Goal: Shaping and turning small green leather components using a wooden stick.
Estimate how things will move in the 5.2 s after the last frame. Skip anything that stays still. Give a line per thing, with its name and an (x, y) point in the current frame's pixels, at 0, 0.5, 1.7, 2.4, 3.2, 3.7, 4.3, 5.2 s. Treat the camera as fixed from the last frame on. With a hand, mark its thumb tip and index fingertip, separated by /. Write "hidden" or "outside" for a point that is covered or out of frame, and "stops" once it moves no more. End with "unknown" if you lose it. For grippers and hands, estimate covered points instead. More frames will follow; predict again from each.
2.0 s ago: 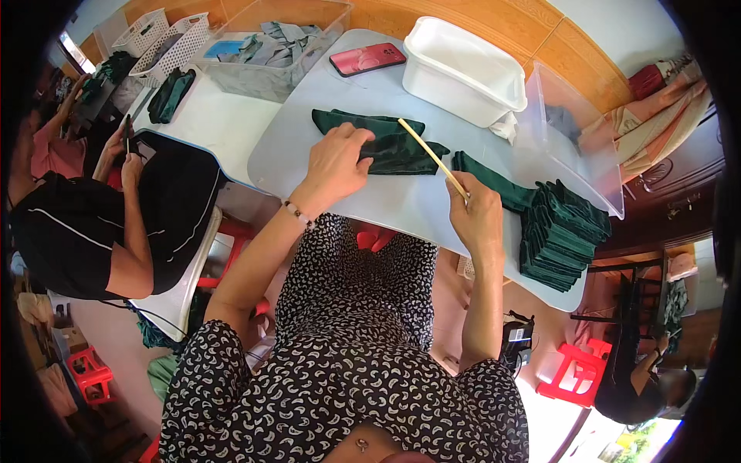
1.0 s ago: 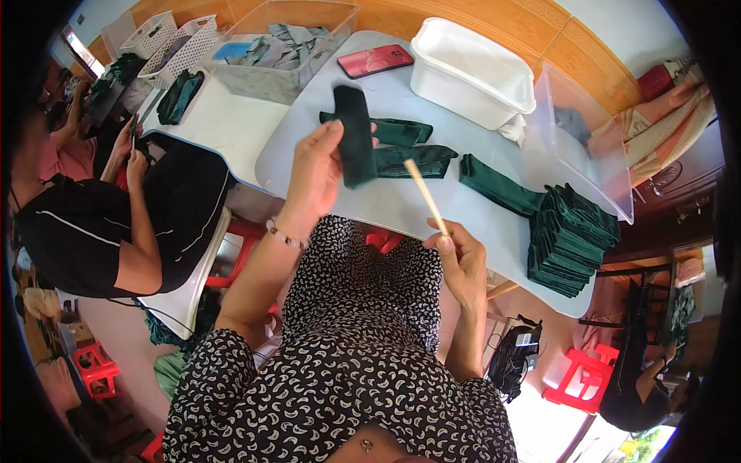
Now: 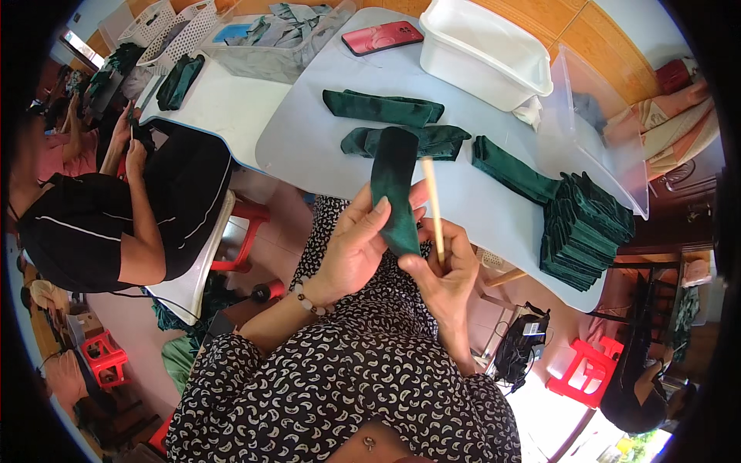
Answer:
wooden stick: (435, 214) (437, 222) (437, 224) (420, 246) (420, 257) (431, 263) (420, 260) (412, 269)
green fabric strip: (395, 191) (393, 228) (384, 219) (364, 199) (396, 235) (411, 240) (399, 236) (390, 243)
left hand: (383, 200)/(405, 174) (381, 219)/(399, 185) (386, 221)/(393, 198) (363, 205)/(372, 188) (391, 232)/(400, 217) (403, 251)/(403, 250) (392, 238)/(393, 251) (361, 238)/(364, 220)
right hand: (411, 247)/(423, 229) (424, 242)/(406, 243) (404, 261)/(410, 260) (442, 271)/(441, 254) (426, 265)/(431, 271) (438, 265)/(442, 269) (426, 266)/(432, 271) (415, 272)/(419, 278)

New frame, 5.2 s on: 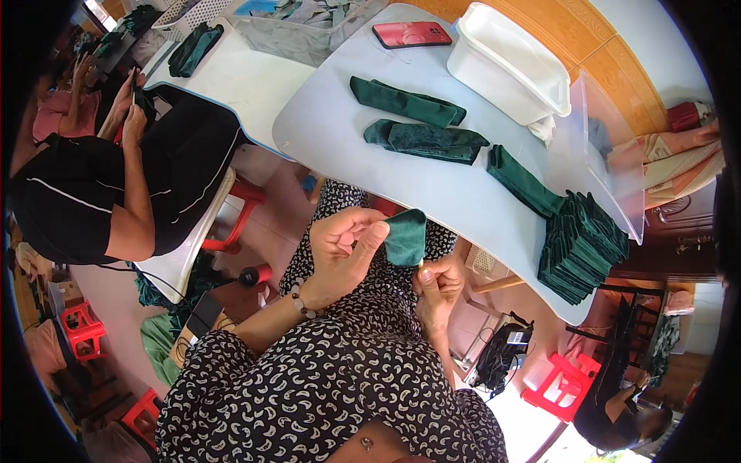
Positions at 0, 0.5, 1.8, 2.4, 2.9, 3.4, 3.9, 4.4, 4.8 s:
wooden stick: (420, 265) (411, 273) (407, 267) (405, 268) (411, 265) (412, 258) (408, 258) (404, 258) (406, 265)
green fabric strip: (405, 237) (390, 255) (386, 250) (386, 252) (395, 246) (411, 230) (415, 242) (399, 230) (406, 234)
left hand: (383, 228)/(385, 211) (391, 240)/(404, 231) (380, 231)/(389, 213) (380, 242)/(389, 221) (393, 234)/(406, 220) (399, 223)/(405, 210) (410, 244)/(408, 237) (396, 228)/(389, 234) (399, 234)/(403, 232)
right hand: (423, 268)/(426, 274) (414, 275)/(417, 279) (410, 270)/(415, 273) (409, 268)/(412, 271) (411, 268)/(415, 269) (408, 263)/(416, 263) (417, 266)/(419, 266) (401, 264)/(402, 263) (408, 266)/(401, 267)

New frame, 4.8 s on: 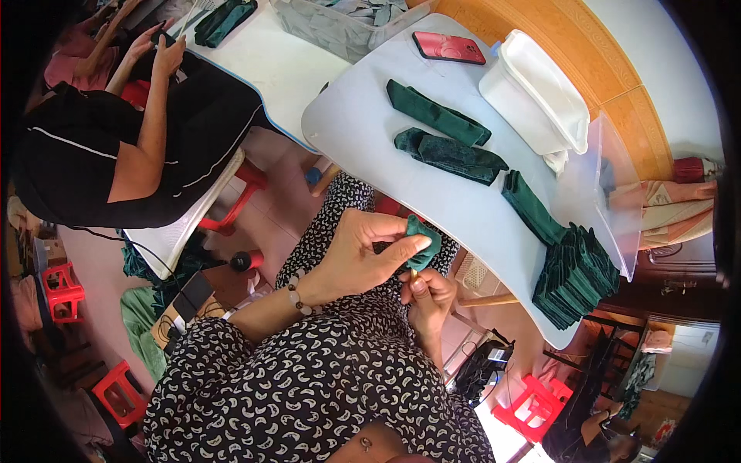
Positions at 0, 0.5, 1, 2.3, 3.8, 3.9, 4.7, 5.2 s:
wooden stick: (415, 273) (403, 267) (411, 270) (419, 281) (502, 230) (502, 225) (456, 241) (492, 207)
green fabric strip: (423, 244) (413, 231) (423, 232) (424, 253) (436, 262) (430, 265) (406, 273) (417, 249)
left hand: (421, 245)/(424, 243) (414, 226)/(417, 229) (426, 242)/(422, 227) (423, 245)/(424, 239) (432, 265)/(440, 235) (433, 258)/(443, 233) (404, 247)/(413, 262) (421, 256)/(433, 259)
right hand: (417, 275)/(410, 275) (411, 275)/(393, 290) (418, 275)/(396, 282) (430, 284)/(402, 295) (461, 259)/(452, 258) (460, 257)/(450, 250) (444, 268)/(438, 258) (453, 237)/(458, 217)

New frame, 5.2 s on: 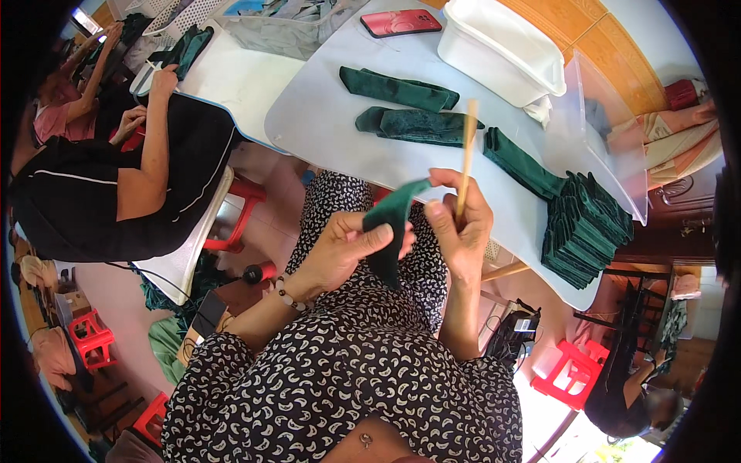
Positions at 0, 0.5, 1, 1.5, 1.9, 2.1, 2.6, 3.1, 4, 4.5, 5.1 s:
wooden stick: (465, 168) (433, 220) (415, 240) (412, 240) (409, 234) (414, 234) (403, 244) (403, 251) (397, 254) (397, 257) hidden
green fabric strip: (390, 226) (373, 200) (359, 187) (359, 192) (368, 194) (383, 206) (378, 219) (378, 219) (378, 232) (374, 235) (380, 245)
left hand: (394, 232)/(412, 234) (372, 204)/(390, 191) (365, 200)/(377, 183) (368, 203)/(377, 187) (378, 214)/(385, 195) (396, 232)/(405, 219) (362, 209)/(375, 184) (358, 208)/(370, 194) (368, 218)/(378, 205) (369, 230)/(376, 215) (377, 234)/(385, 231)
right hand: (429, 207)/(431, 185) (392, 260)/(401, 245) (434, 258)/(431, 245) (431, 260)/(428, 247) (428, 255)/(425, 242) (419, 246)/(423, 244) (406, 251)/(416, 255) (404, 256)/(408, 261) (401, 256)/(403, 264) stops

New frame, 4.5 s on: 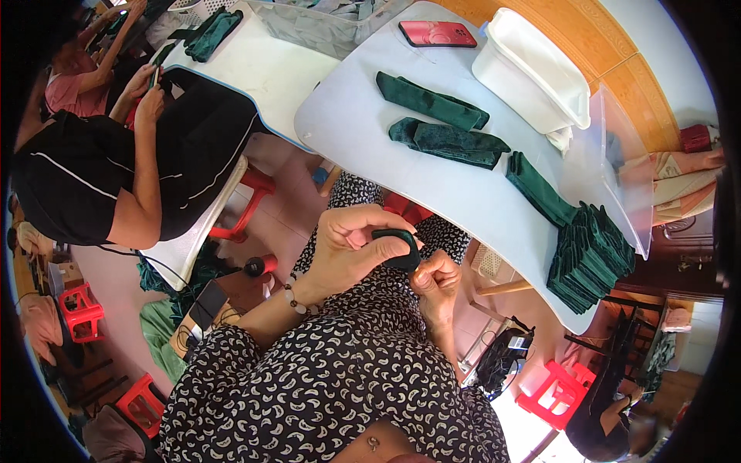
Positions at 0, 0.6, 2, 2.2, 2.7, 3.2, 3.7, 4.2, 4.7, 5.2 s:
green fabric strip: (399, 248) (404, 257) (426, 244) (424, 247) (415, 244) (405, 261) (401, 252) (400, 241) (405, 247) (420, 232)
left hand: (402, 244)/(409, 230) (406, 249)/(413, 245) (417, 245)/(420, 228) (420, 252)/(418, 238) (425, 246)/(420, 205) (415, 256)/(421, 240) (400, 227)/(411, 225) (398, 222)/(408, 217) (405, 228)/(414, 230) (398, 220)/(411, 213)

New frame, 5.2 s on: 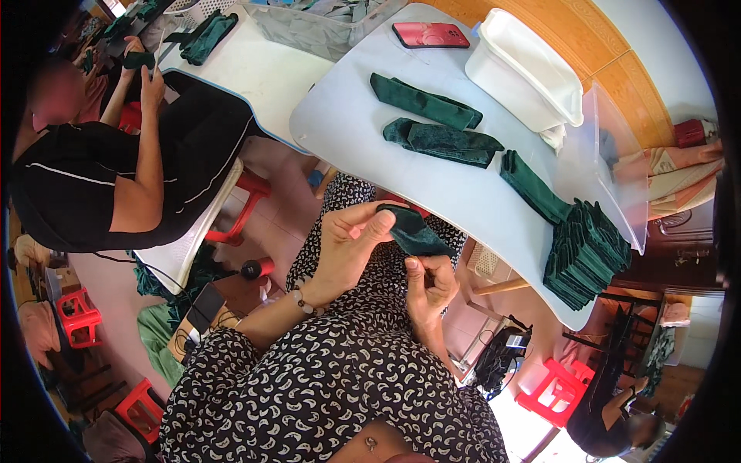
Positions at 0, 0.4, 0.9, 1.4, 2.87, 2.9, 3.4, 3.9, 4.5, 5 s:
wooden stick: hidden hidden hidden (503, 268) (499, 207) (500, 207) (499, 208) (501, 209) (583, 190) (545, 189)
green fabric strip: (415, 231) (415, 229) (419, 225) (422, 228) (458, 227) (459, 227) (458, 226) (457, 226) (551, 185) (531, 177)
left hand: (392, 219)/(405, 212) (381, 214)/(401, 210) (389, 221)/(401, 206) (421, 213)/(428, 208) (420, 238)/(422, 238) (419, 240)/(422, 238) (413, 230)/(422, 238) (420, 235)/(420, 218) (520, 159)/(518, 144) (507, 158)/(511, 153)
right hand: (409, 260)/(417, 267) (414, 257)/(421, 268) (428, 256)/(429, 265) (481, 304)/(471, 278) (492, 228)/(504, 217) (493, 228)/(504, 217) (491, 227)/(506, 218) (493, 232)/(515, 224) (581, 212)/(602, 207) (554, 200)/(565, 190)

